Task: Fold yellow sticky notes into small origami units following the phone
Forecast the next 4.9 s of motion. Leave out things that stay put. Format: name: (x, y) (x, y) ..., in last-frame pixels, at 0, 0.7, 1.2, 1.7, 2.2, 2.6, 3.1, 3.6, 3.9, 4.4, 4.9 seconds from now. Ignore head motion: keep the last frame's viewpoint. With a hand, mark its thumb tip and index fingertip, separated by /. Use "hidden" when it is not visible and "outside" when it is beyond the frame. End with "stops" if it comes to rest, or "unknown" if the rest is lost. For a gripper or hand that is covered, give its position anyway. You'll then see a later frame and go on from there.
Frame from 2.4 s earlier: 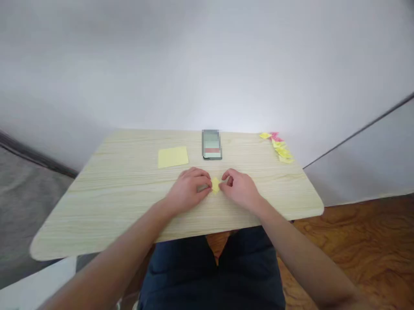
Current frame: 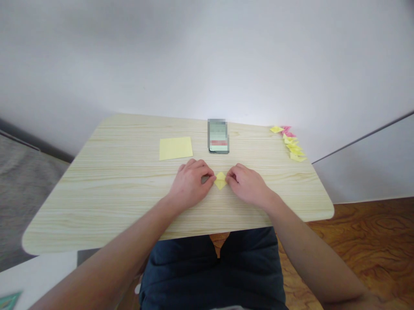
folded yellow origami paper: (221, 180) (221, 181) (220, 181) (221, 182) (220, 182) (222, 180) (220, 180) (219, 181) (222, 181) (222, 178) (215, 172)
left hand: (214, 177)/(213, 179) (214, 177)/(212, 179) (217, 177)/(218, 177) (215, 176)/(221, 174) (217, 177)/(221, 175) (217, 176)/(221, 175) (212, 176)/(217, 171) (211, 184)/(221, 176) (215, 180)/(222, 176) (217, 176)/(219, 178) (211, 172)/(210, 173)
right hand: (228, 175)/(229, 181) (227, 174)/(230, 178) (226, 175)/(229, 178) (226, 174)/(228, 177) (223, 178)/(228, 177) (230, 177)/(231, 174) (231, 179)/(226, 172) (231, 184)/(221, 177) (229, 185)/(221, 176) (227, 182)/(223, 178) (219, 173)/(221, 169)

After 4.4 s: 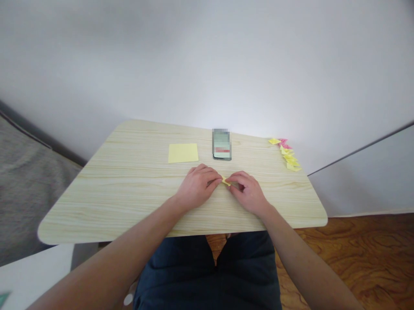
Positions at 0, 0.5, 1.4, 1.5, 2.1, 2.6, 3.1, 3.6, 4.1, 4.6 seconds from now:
folded yellow origami paper: (225, 182) (219, 176) (220, 178) (220, 179) (222, 178) (222, 179) (222, 180) (221, 178) (219, 176) (216, 164)
left hand: (221, 180)/(223, 182) (216, 175)/(215, 176) (217, 177)/(216, 175) (217, 177)/(216, 175) (220, 178)/(218, 174) (221, 178)/(217, 182) (220, 178)/(218, 184) (218, 173)/(217, 180) (215, 170)/(214, 177) (219, 168)/(214, 175)
right hand: (230, 186)/(225, 182) (223, 177)/(224, 174) (226, 179)/(226, 177) (227, 179)/(226, 177) (225, 179)/(229, 175) (225, 178)/(225, 177) (224, 178)/(225, 180) (227, 177)/(226, 180) (225, 176)/(224, 179) (223, 165)/(224, 168)

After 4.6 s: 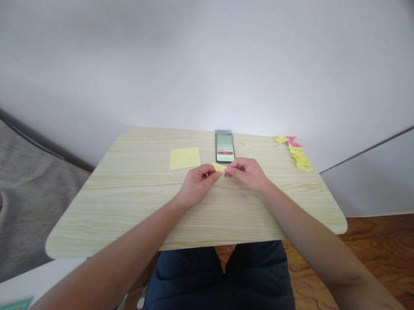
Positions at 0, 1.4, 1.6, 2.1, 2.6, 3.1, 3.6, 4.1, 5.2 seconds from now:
folded yellow origami paper: (219, 169) (227, 161) (226, 160) (223, 159) (224, 159) (224, 159) (224, 159) (225, 164) (225, 172)
left hand: (222, 174)/(217, 181) (224, 165)/(223, 171) (224, 165)/(222, 170) (222, 163)/(222, 165) (220, 163)/(223, 162) (223, 164)/(225, 160) (220, 164)/(222, 164) (221, 164)/(223, 163) (223, 170)/(225, 171)
right hand: (227, 170)/(228, 173) (231, 158)/(232, 162) (232, 158)/(233, 158) (230, 161)/(229, 158) (228, 163)/(227, 160) (226, 164)/(225, 161) (228, 162)/(229, 156) (227, 168)/(226, 166) (228, 172)/(228, 171)

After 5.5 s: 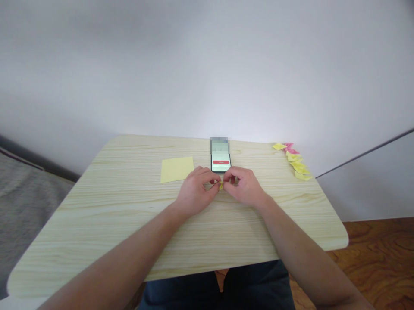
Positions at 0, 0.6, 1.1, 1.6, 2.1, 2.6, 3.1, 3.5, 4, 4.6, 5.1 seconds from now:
right hand: (226, 184)/(226, 185) (228, 184)/(225, 185) (226, 180)/(223, 176) (224, 180)/(225, 180) (225, 177)/(227, 176) (223, 177)/(227, 178) (222, 177)/(227, 179) (221, 179)/(225, 178) (220, 181)/(225, 180) (221, 180)/(223, 180) (223, 180)/(226, 183)

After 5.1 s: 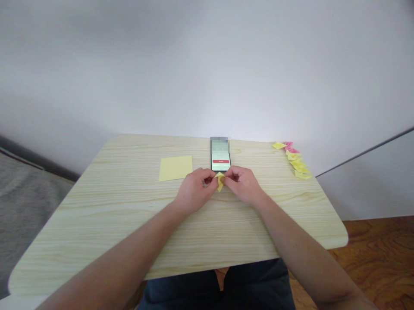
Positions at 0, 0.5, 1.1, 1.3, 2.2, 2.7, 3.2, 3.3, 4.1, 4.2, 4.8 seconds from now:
folded yellow origami paper: (220, 181) (221, 182) (220, 183) (220, 182) (225, 173) (220, 178) stops
left hand: (216, 180)/(216, 184) (216, 182)/(216, 187) (217, 181)/(220, 181) (217, 179)/(220, 179) (218, 180)/(219, 181) (220, 183)/(219, 182) (218, 182)/(215, 182) (218, 181)/(214, 180) (218, 181)/(212, 175) stops
right hand: (223, 179)/(226, 183) (224, 179)/(227, 184) (223, 180)/(226, 185) (223, 179)/(227, 185) (231, 179)/(225, 164) (226, 184)/(223, 182) (222, 183)/(225, 182) (221, 183)/(226, 181) (221, 183)/(224, 176) (221, 183)/(223, 178) (222, 181)/(227, 182)

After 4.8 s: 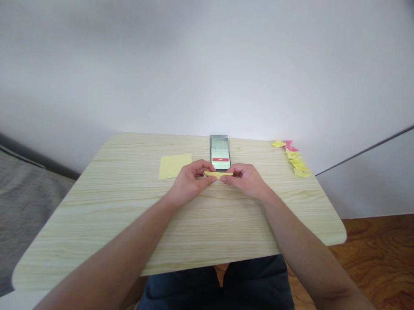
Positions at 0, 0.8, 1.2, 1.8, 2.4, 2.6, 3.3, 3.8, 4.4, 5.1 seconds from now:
left hand: (218, 178)/(214, 172) (214, 173)/(211, 170) (215, 174)/(213, 171) (215, 174)/(213, 170) (212, 178)/(217, 174) (213, 180)/(220, 176) (215, 180)/(220, 176) (214, 176)/(216, 173) (215, 170)/(208, 166) (220, 175)/(217, 170)
right hand: (221, 179)/(227, 180) (229, 172)/(229, 171) (229, 173)/(226, 173) (226, 174)/(225, 174) (228, 169)/(229, 166) (229, 169)/(230, 167) (231, 169)/(232, 167) (229, 171)/(230, 167) (227, 170)/(228, 166) (221, 174)/(221, 174)

